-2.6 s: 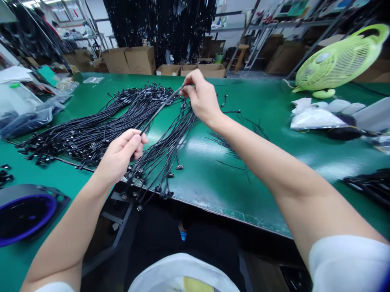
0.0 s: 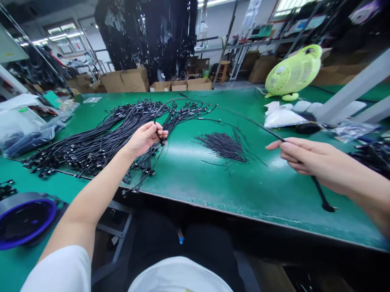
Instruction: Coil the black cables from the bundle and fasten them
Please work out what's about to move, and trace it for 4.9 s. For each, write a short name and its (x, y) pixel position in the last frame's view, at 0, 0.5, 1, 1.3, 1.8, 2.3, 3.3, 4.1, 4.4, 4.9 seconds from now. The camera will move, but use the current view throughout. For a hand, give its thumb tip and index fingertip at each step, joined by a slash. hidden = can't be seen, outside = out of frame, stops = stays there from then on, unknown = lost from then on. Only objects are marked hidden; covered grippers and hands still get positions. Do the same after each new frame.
black cable: (235, 113) (245, 134) (214, 131) (197, 196) (178, 159) (202, 202) (190, 185) (189, 189) (191, 194) (185, 197)
left hand: (159, 126)/(163, 132) (153, 143)/(153, 148) (154, 152)/(153, 160) (195, 187)/(202, 187) (148, 157)/(158, 157) (202, 207)/(204, 214) (182, 186)/(191, 193) (192, 194)/(192, 193) (194, 211)/(196, 204) (187, 215)/(196, 202)

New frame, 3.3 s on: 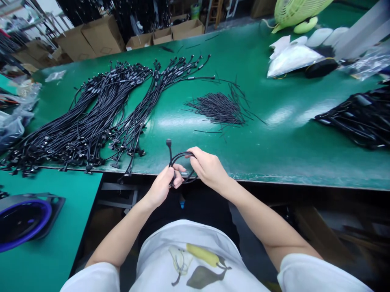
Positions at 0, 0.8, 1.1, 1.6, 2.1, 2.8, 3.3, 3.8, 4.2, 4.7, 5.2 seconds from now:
black cable: (182, 162) (181, 166) (183, 171) (177, 176) (192, 175) (197, 172) (190, 179) (188, 171) (186, 164) (183, 157) (195, 152)
left hand: (173, 165)/(183, 170) (185, 171)/(185, 169) (189, 187)/(191, 179) (182, 192)/(191, 177) (198, 192)/(206, 188) (199, 174)/(203, 188) (193, 172)/(187, 187) (195, 191)/(193, 201) (186, 171)/(184, 181) (183, 159)/(187, 159) (183, 165)/(191, 161)
right hand: (191, 157)/(184, 157) (185, 150)/(178, 151) (186, 150)/(178, 157) (182, 154)/(174, 160) (195, 151)/(188, 150) (206, 126)/(191, 145) (196, 175)/(187, 169) (198, 187)/(202, 189) (225, 123)/(213, 127) (234, 107)/(230, 108) (190, 168)/(184, 165)

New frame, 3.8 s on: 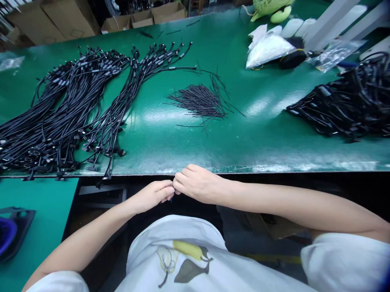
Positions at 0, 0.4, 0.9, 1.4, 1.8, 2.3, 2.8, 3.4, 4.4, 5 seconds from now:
black cable: (168, 169) (166, 162) (162, 155) (175, 149) (164, 150) (147, 153) (145, 174) (153, 155) hidden hidden
black cable: hidden hidden hidden hidden hidden hidden hidden hidden (115, 140) (115, 102)
black twist tie: hidden hidden hidden hidden hidden (144, 158) (146, 174) (154, 159) hidden hidden
left hand: (176, 189)/(175, 199) (166, 170)/(165, 179) (162, 157)/(167, 156) (164, 163)/(172, 158) (167, 172)/(163, 179) (126, 149)/(154, 146) (130, 154)/(157, 162) (155, 162)/(162, 154) (110, 169)/(112, 162) (71, 189)/(80, 195)
right hand: (179, 185)/(183, 186) (202, 117)/(191, 121) (213, 100)/(209, 101) (169, 167)/(164, 163) (167, 176)/(172, 175) (149, 156)/(151, 161) (151, 174)/(156, 180) (160, 164)/(159, 167) (228, 131)/(220, 126) (145, 40)/(144, 45)

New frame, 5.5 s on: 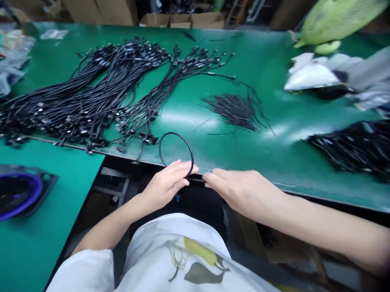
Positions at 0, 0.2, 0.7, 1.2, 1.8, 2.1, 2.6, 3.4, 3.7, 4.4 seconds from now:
black cable: (186, 154) (198, 176) (167, 155) (158, 149) (186, 164) (186, 166) (183, 189) (194, 186) (194, 179) (194, 168)
left hand: (186, 180)/(196, 173) (197, 192)/(201, 194) (140, 145)/(149, 145) (115, 154)/(122, 143) (180, 172)/(183, 185) (176, 164)/(180, 180) (194, 201)/(187, 209) (192, 182)/(200, 195) (199, 196)/(192, 206) (192, 173)/(188, 183)
right hand: (211, 184)/(212, 186) (215, 172)/(218, 168) (212, 183)/(216, 189) (250, 148)/(248, 154) (197, 162)/(194, 159) (200, 155)/(194, 166) (190, 178)/(180, 188) (200, 159)/(198, 163) (194, 199)/(195, 194) (237, 131)/(227, 131)

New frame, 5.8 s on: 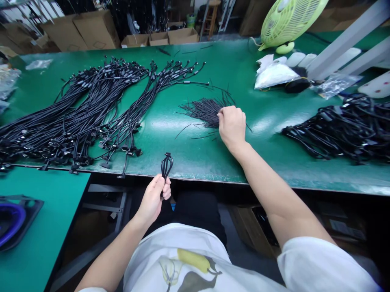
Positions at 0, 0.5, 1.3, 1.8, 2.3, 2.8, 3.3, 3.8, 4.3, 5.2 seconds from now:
black cable: (166, 172) (174, 165) (164, 166) (157, 171) (169, 174) (185, 159) (215, 148) hidden hidden hidden
black cable: hidden hidden hidden hidden hidden hidden hidden hidden (135, 120) (111, 104)
black twist tie: hidden (167, 171) hidden hidden (169, 172) (186, 161) hidden hidden hidden hidden
left hand: (165, 175)/(168, 183) (171, 170)/(173, 161) (169, 185)/(165, 163) (149, 172)/(169, 184) (165, 177)/(165, 171) (183, 174)/(180, 156) (205, 185)/(213, 161) (131, 161)/(137, 147) (135, 137)/(136, 128) (96, 168)/(100, 166)
right hand: (220, 115)/(218, 117) (177, 178)/(172, 177) (168, 180)/(170, 185) (167, 173)/(172, 181) (175, 169)/(177, 173) (188, 161)/(186, 166) (223, 153)/(222, 155) unknown

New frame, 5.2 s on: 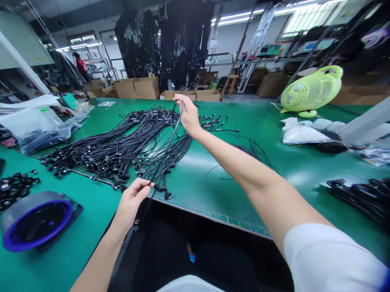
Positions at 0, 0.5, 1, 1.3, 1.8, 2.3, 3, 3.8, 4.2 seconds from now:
black cable: (171, 141) (155, 145) (164, 154) (203, 205) (171, 181) (208, 203) (200, 204) (205, 224) (207, 222)
left hand: (149, 187)/(150, 186) (103, 198)/(100, 204) (123, 190)/(132, 193) (196, 217)/(203, 219) (144, 179)/(154, 172) (205, 212)/(208, 219) (200, 209)/(201, 220) (217, 231)/(213, 237) (203, 221)/(204, 218)
right hand: (179, 101)/(171, 100) (185, 125)/(185, 126) unknown

